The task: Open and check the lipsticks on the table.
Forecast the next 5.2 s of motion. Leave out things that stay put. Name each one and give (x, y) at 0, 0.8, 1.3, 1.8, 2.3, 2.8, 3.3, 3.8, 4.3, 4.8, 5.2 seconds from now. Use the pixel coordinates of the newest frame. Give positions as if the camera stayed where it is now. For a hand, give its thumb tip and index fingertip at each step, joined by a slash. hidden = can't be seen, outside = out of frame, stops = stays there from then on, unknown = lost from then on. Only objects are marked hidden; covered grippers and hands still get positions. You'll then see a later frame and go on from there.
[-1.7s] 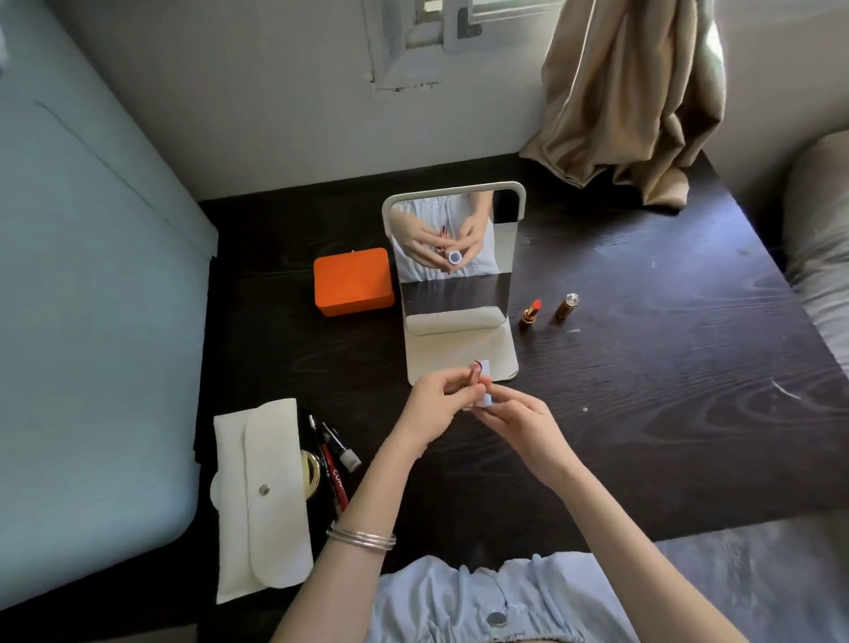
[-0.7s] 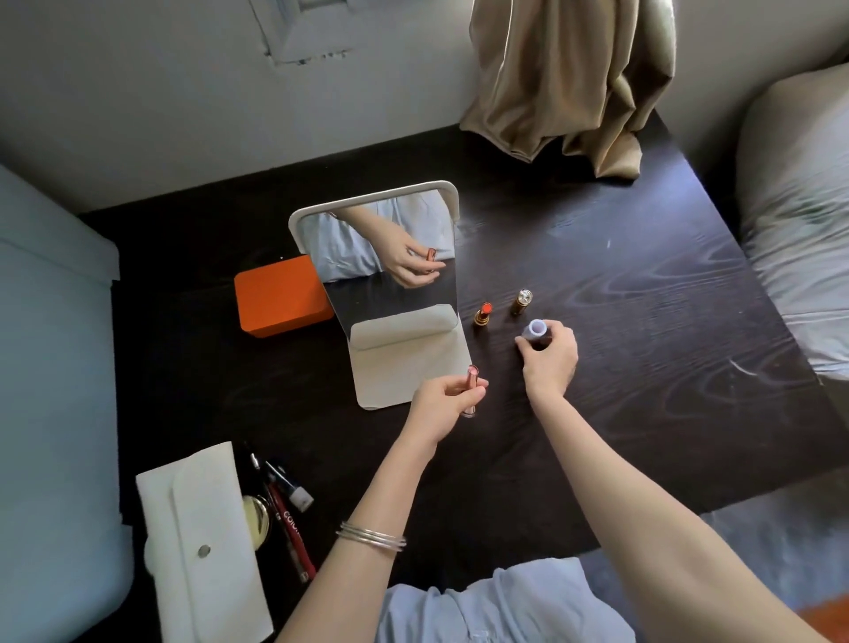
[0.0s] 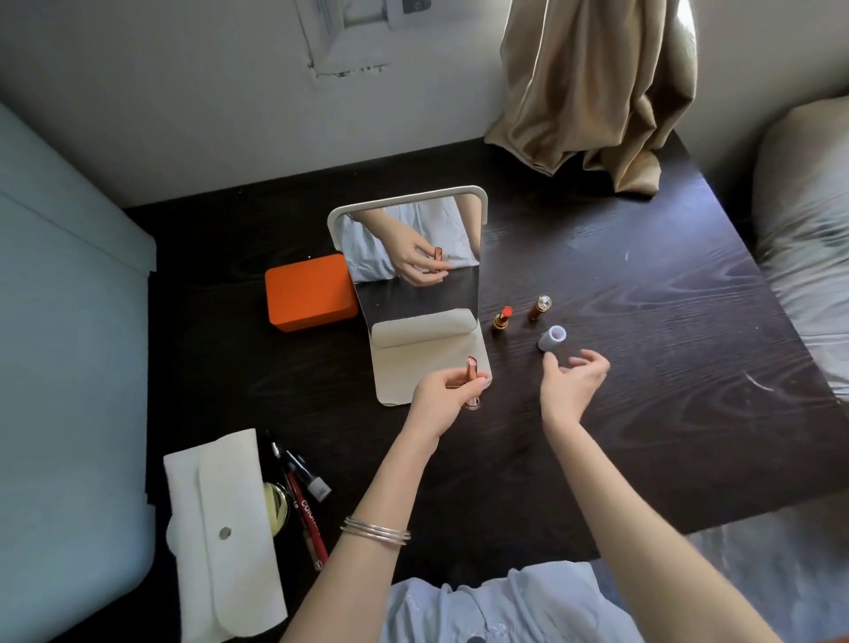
pink lipstick in rose-gold tube: (472, 382) (401, 409) (404, 419) (398, 415) (397, 422) (429, 403) (514, 356) (509, 353) stops
left hand: (483, 378)/(485, 372) (414, 404)/(381, 374) (414, 404)/(375, 377) (411, 404)/(375, 377) (411, 409)/(376, 380) (439, 418)/(391, 373) (462, 441)/(462, 422) (457, 437)/(459, 422) (448, 435)/(448, 421) (337, 460)/(324, 431) (345, 461)/(343, 441)
right hand: (548, 355)/(576, 351) (400, 435)/(405, 402) (396, 445)/(408, 394) (402, 435)/(405, 397) (406, 432)/(404, 403) (429, 417)/(434, 402) (501, 365)/(512, 352) (497, 359)/(509, 347) (493, 362)/(515, 345) (363, 465)/(362, 457) (350, 484)/(352, 458)

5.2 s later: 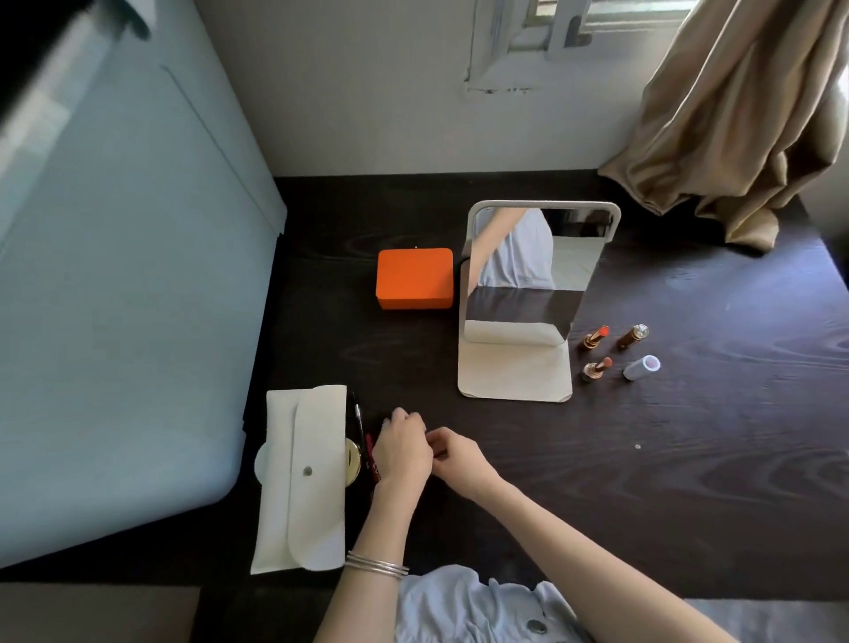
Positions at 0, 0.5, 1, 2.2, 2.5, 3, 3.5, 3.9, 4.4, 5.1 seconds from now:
dark red lipstick with silver base: hidden hidden hidden (498, 443) (513, 436) (483, 425) (516, 431) (539, 404) (581, 423) (572, 425)
black lipstick cap: hidden hidden hidden (464, 448) (470, 444) (481, 438) (494, 431) (548, 425) (643, 400) (652, 400)
left hand: (421, 436)/(420, 418) (461, 448)/(464, 427) (488, 441)/(486, 434) (479, 454)/(477, 439) (448, 443)/(449, 431) (500, 423)/(501, 421) (534, 425)/(520, 402) (556, 401)/(541, 395) (597, 422)/(595, 419) (586, 422)/(589, 420)
right hand: (423, 458)/(425, 436) (458, 440)/(463, 449) (480, 432)/(491, 452) (503, 447)/(498, 439) (514, 457)/(517, 437) (487, 444)/(480, 427) (474, 461)/(476, 432) (528, 440)/(537, 430) (626, 406)/(638, 400) (634, 404)/(645, 398)

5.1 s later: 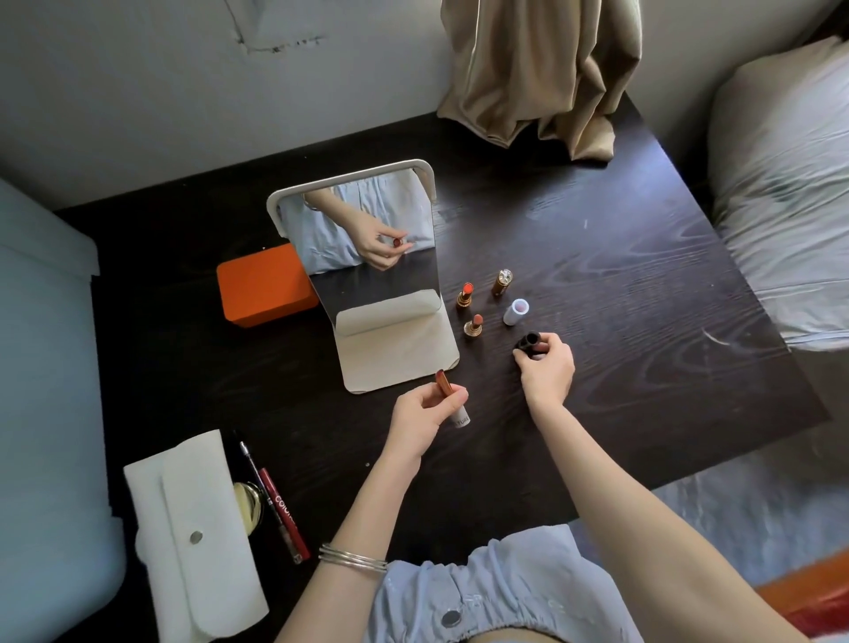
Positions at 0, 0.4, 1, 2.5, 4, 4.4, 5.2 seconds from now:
dark red lipstick with silver base: (451, 398) (447, 400) (384, 408) (361, 434) (481, 371) (482, 366) (482, 361)
left hand: (465, 390)/(466, 387) (460, 390)/(461, 386) (402, 387)/(400, 384) (381, 408)/(361, 382) (416, 423)/(411, 406) (413, 421)/(409, 406) (403, 428)/(402, 416)
right hand: (518, 349)/(528, 339) (514, 353)/(533, 339) (391, 435)/(388, 417) (383, 439)/(373, 421) (472, 374)/(479, 362) (472, 369)/(481, 356) (474, 366)/(482, 354)

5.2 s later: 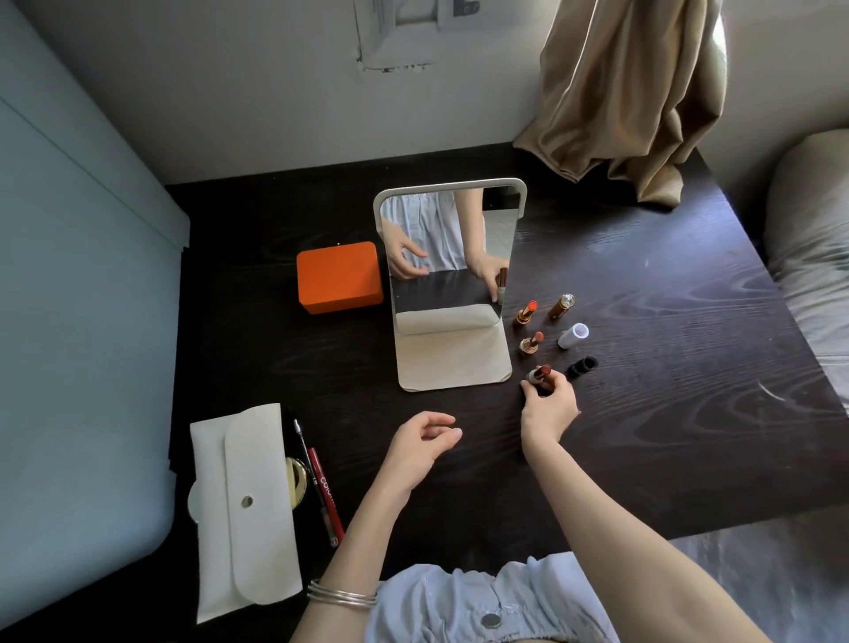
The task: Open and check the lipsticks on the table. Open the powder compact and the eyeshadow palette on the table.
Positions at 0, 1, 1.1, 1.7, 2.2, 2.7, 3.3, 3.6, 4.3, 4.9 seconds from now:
white snap pouch: (245, 509) (245, 509) (245, 509) (239, 507) (269, 499) (285, 498) stops
round loose powder jar: hidden hidden hidden hidden hidden (236, 489) (278, 453) (425, 435) (437, 429) (442, 432)
round cream jar lid: (194, 501) (194, 501) (194, 501) (194, 501) (194, 501) (211, 490) (256, 455) (411, 435) (424, 427) (397, 427)
left hand: (458, 429)/(456, 417) (419, 439)/(419, 423) (403, 443)/(402, 425) (277, 499)/(228, 472) (284, 485)/(222, 466) (251, 499)/(236, 450) (297, 458)/(277, 411) (436, 419)/(423, 385) (448, 406)/(413, 395) (420, 402)/(388, 406)
right hand: (526, 383)/(535, 372) (447, 431)/(449, 427) (418, 435)/(419, 431) (349, 489)/(346, 479) (333, 500)/(326, 487) (341, 492)/(331, 480) (351, 435)/(338, 447) (430, 393)/(392, 417) (455, 400)/(413, 411) (421, 422)/(407, 416)

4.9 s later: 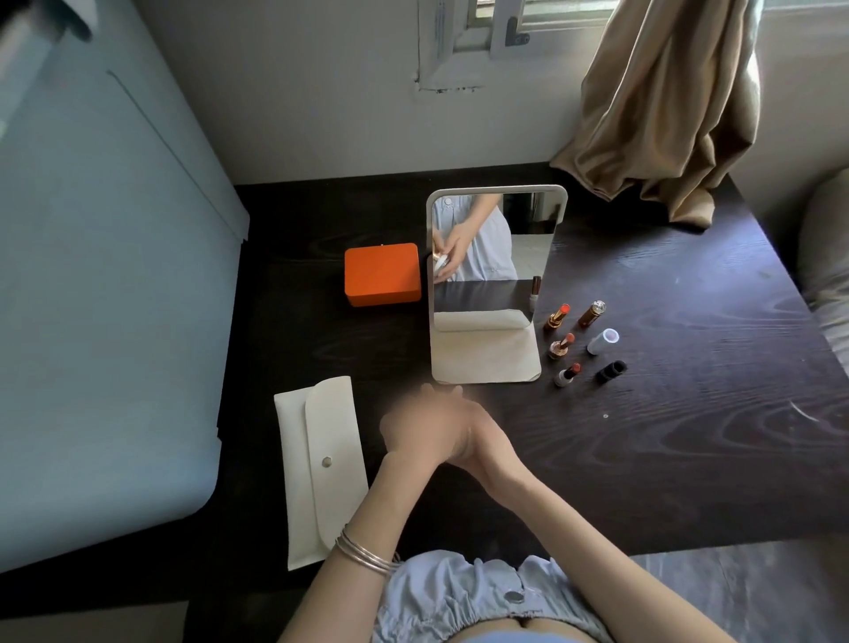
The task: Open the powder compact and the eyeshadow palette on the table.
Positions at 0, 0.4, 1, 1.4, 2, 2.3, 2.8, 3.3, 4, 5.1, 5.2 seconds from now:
round loose powder jar: (474, 419) (477, 422) (463, 411) (456, 422) (450, 425) (445, 425) (434, 417) (412, 358) (398, 321) stops
round cream jar lid: (434, 408) (417, 407) (408, 403) (425, 405) (395, 402) (382, 408) (377, 403) (363, 349) (356, 332) stops
round cream powder puff: hidden (444, 413) (443, 405) (457, 414) (451, 420) (445, 419) (434, 410) (412, 354) (397, 317) (404, 318) (404, 318)
left hand: (455, 387)/(423, 392) (408, 378)/(431, 392) (414, 377)/(425, 375) (430, 381)/(438, 381) (396, 383)/(404, 381) (379, 391)/(386, 388) (373, 386)/(383, 384) (361, 339)/(362, 338) (354, 322)/(339, 321) (382, 337)/(373, 314) (370, 341)/(348, 313)
right hand: (455, 406)/(441, 401) (493, 395)/(468, 400) (467, 382)/(454, 381) (455, 392)/(446, 391) (461, 403)/(445, 398) (448, 402)/(440, 397) (432, 417)/(432, 387) (407, 354)/(419, 349) (398, 325)/(411, 329) (406, 338)/(411, 335) (407, 338)/(412, 336)

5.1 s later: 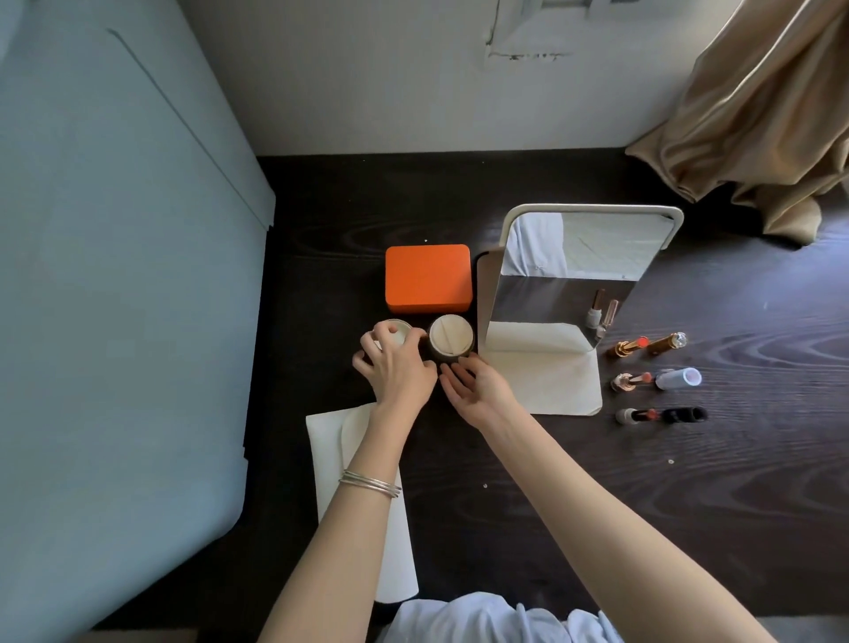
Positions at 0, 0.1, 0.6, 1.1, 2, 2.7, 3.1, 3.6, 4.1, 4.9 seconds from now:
white snap pouch: (363, 504) (363, 504) (363, 504) (374, 512) (455, 504) (383, 546) stops
round gold compact: hidden hidden hidden hidden (368, 485) (437, 451) (473, 460) (483, 459) (482, 475) (489, 478)
left hand: (426, 357)/(417, 328) (412, 360)/(389, 326) (372, 365)/(343, 344) (338, 431)/(323, 402) (384, 510)/(357, 452) (463, 463)/(427, 413) (479, 477)/(458, 436) (476, 461)/(463, 435) (497, 517)/(503, 436) (496, 476)/(510, 430)
right hand: (455, 362)/(458, 354) (456, 362)/(459, 356) (454, 374)/(458, 366) (395, 465)/(401, 446) (475, 455)/(475, 444) (456, 444)/(443, 419) (495, 439)/(458, 456) (487, 474)/(473, 444) (497, 465)/(469, 461) (480, 476)/(490, 446)

